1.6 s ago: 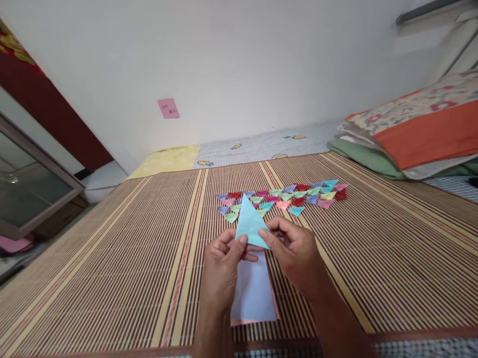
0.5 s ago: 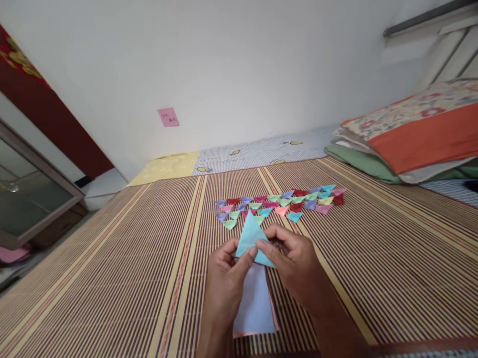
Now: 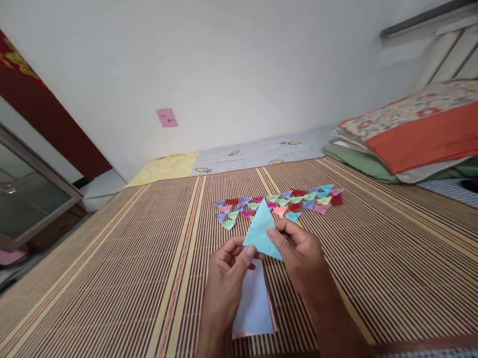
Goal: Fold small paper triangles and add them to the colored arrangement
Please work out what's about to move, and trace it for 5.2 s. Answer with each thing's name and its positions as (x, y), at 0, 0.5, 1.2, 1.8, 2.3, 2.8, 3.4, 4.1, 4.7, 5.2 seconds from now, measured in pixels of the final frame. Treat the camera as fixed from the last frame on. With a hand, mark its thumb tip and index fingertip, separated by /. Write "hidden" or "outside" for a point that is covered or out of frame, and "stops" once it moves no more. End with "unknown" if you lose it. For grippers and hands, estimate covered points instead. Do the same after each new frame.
light blue folded paper: (262, 234) (262, 242) (283, 271) (258, 262) (257, 259) (259, 245) (249, 260) (249, 246) (239, 247) (256, 256)
left hand: (257, 245)/(259, 248) (260, 248)/(262, 262) (277, 265)/(272, 281) (252, 251)/(259, 251) (250, 252)/(256, 255) (252, 244)/(255, 257) (244, 240)/(245, 244) (257, 247)/(254, 239) (233, 238)/(232, 242) (253, 243)/(251, 254)
right hand: (267, 229)/(269, 241) (258, 246)/(264, 252) (283, 223)/(281, 231) (258, 250)/(254, 253) (258, 253)/(253, 254) (264, 244)/(267, 255) (259, 240)/(245, 242) (259, 234)/(264, 246) (251, 252)/(262, 261) (255, 240)/(267, 255)

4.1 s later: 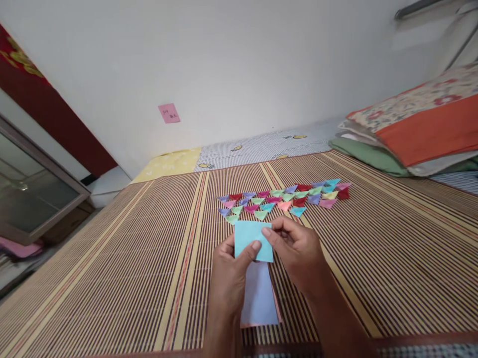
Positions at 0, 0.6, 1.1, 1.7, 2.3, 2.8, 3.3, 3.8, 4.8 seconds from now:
light blue folded paper: (252, 240) (243, 241) (260, 249) (259, 250) (258, 249) (249, 244) (241, 240) (254, 250) (244, 249)
left hand: (261, 240)/(258, 233) (237, 231)/(236, 236) (257, 237)/(255, 247) (252, 235)/(253, 250) (258, 241)/(255, 248) (248, 236)/(247, 236) (237, 232)/(237, 232) (243, 234)/(243, 232) (235, 232)/(246, 237)
right hand: (263, 228)/(268, 240) (255, 246)/(267, 255) (259, 234)/(271, 249) (261, 232)/(265, 247) (258, 236)/(264, 247) (257, 237)/(262, 251) (257, 242)/(263, 261) (254, 236)/(262, 247) (255, 259)/(248, 251)

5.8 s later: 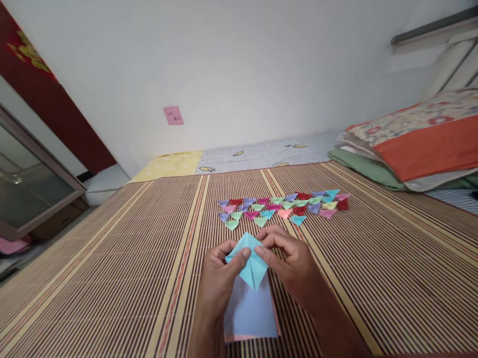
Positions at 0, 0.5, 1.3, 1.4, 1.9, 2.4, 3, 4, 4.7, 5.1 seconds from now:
light blue folded paper: (251, 261) (250, 267) (249, 263) (249, 262) (250, 265) (250, 266) (254, 262) (251, 265) (256, 258) (265, 272)
left hand: (250, 248)/(246, 257) (255, 254)/(245, 269) (252, 253)/(244, 264) (251, 254)/(243, 266) (253, 251)/(241, 266) (253, 251)/(241, 265) (246, 249)/(239, 256) (249, 253)/(240, 265) (253, 247)/(246, 262) (267, 256)/(256, 271)
right hand: (258, 247)/(264, 259) (255, 250)/(257, 259) (255, 251)/(261, 266) (255, 249)/(262, 265) (255, 248)/(265, 264) (255, 247)/(255, 236) (261, 243)/(261, 251) (249, 255)/(261, 268) (276, 230)/(267, 237) (265, 248)/(260, 253)

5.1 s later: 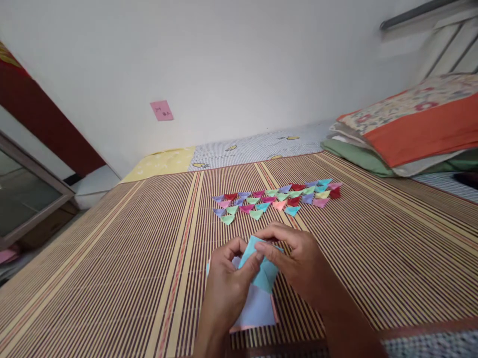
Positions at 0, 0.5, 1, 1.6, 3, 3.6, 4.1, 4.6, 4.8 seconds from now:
light blue folded paper: (260, 265) (261, 267) (262, 269) (261, 267) (260, 255) (272, 252) (257, 256) (261, 257) (257, 245)
left hand: (262, 248)/(251, 264) (267, 250)/(258, 266) (269, 253)/(258, 269) (270, 255)/(255, 270) (271, 252)/(259, 265) (249, 247)/(256, 272) (259, 253)/(253, 256) (260, 250)/(251, 258) (253, 241)/(247, 243)
right hand: (259, 241)/(255, 245) (266, 242)/(254, 244) (267, 242)/(257, 251) (264, 246)/(265, 253) (264, 232)/(266, 247) (274, 226)/(277, 241) (250, 254)/(263, 252) (276, 220)/(273, 232) (266, 228)/(265, 233)

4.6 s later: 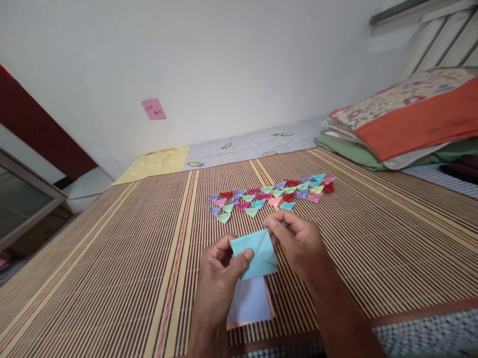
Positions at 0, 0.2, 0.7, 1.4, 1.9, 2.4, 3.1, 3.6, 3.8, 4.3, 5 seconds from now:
light blue folded paper: (255, 255) (251, 243) (242, 233) (243, 224) (261, 226) (227, 242) (231, 232) (237, 233) (237, 233) (239, 235) (240, 236)
left hand: (254, 248)/(245, 256) (247, 239)/(242, 241) (237, 236)/(235, 243) (239, 233)/(237, 237) (245, 230)/(247, 244) (225, 233)/(223, 243) (225, 229)/(231, 231) (240, 232)/(239, 233) (238, 232)/(238, 233) (247, 235)/(240, 235) (247, 235)/(242, 236)
right hand: (269, 217)/(267, 229) (260, 225)/(259, 231) (256, 228)/(257, 234) (247, 236)/(243, 227) (267, 225)/(259, 231) (237, 243)/(229, 242) (243, 234)/(243, 245) (249, 233)/(253, 244) (250, 232)/(254, 246) (252, 231)/(259, 246) (253, 233)/(262, 245)

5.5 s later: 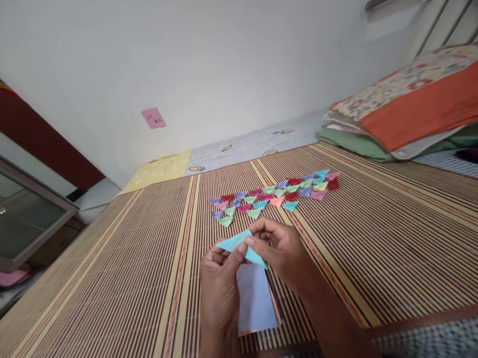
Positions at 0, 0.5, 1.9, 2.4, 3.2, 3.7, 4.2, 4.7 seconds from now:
light blue folded paper: (242, 246) (239, 243) (255, 239) (251, 249) (243, 250) (244, 251) (244, 249) (246, 244)
left hand: (247, 241)/(244, 243) (243, 243)/(240, 246) (249, 238)/(262, 250) (259, 255)/(252, 256) (241, 244)/(241, 252) stops
right hand: (248, 238)/(249, 240) (248, 243)/(254, 254) (254, 227)/(260, 242) (245, 248)/(249, 246) (247, 241)/(257, 249) (255, 232)/(253, 234) (261, 235)/(256, 230) (257, 240)/(253, 227)

